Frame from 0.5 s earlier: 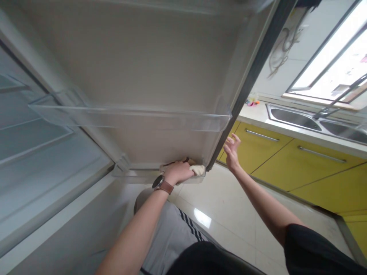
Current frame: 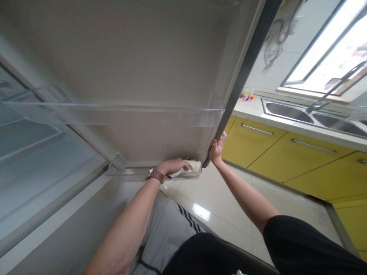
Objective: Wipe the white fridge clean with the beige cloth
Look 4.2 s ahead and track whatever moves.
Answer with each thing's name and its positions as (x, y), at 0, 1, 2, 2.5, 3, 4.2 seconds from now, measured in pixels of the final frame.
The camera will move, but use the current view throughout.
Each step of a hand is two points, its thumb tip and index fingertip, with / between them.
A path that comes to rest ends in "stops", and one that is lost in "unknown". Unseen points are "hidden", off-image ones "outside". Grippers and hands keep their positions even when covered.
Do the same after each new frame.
beige cloth: (192, 167) (171, 167) (191, 170) (145, 168) hidden (187, 169)
white fridge door: (140, 80) (146, 87) (156, 102) (146, 94) stops
left hand: (189, 168)/(186, 172) (166, 170)/(163, 172) (189, 173)/(184, 174) (143, 169)/(136, 171) unknown

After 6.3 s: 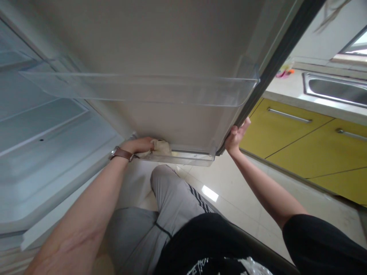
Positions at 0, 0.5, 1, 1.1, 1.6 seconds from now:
beige cloth: hidden hidden (94, 139) (60, 141) (120, 146)
white fridge door: (163, 69) (164, 70) (169, 74) (173, 73) (176, 74)

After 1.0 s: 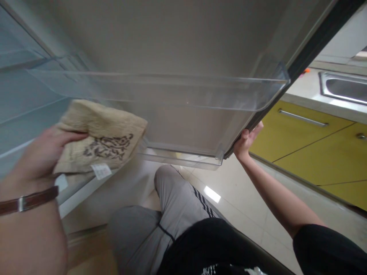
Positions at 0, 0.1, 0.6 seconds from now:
beige cloth: (101, 138) (68, 139) (125, 145)
left hand: (92, 135)/(95, 124) (54, 135)/(47, 120) (127, 143)/(126, 139)

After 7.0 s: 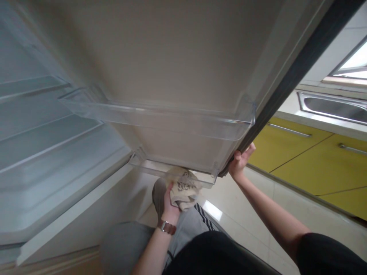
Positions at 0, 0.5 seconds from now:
beige cloth: (130, 174) (116, 173)

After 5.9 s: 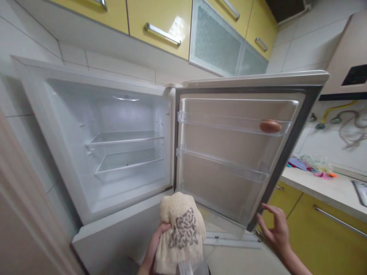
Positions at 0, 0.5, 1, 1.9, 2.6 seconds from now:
beige cloth: (181, 233) (212, 249) (249, 200) (323, 99) (271, 196)
white fridge door: (232, 157) (232, 157) (232, 157) (213, 146) (216, 146)
left hand: (170, 224)/(178, 225) (202, 236)/(201, 228) (197, 211)/(197, 201) (197, 203)/(196, 202) (199, 203)/(196, 203)
right hand: (256, 213)/(261, 204) (230, 251)/(215, 244) unknown

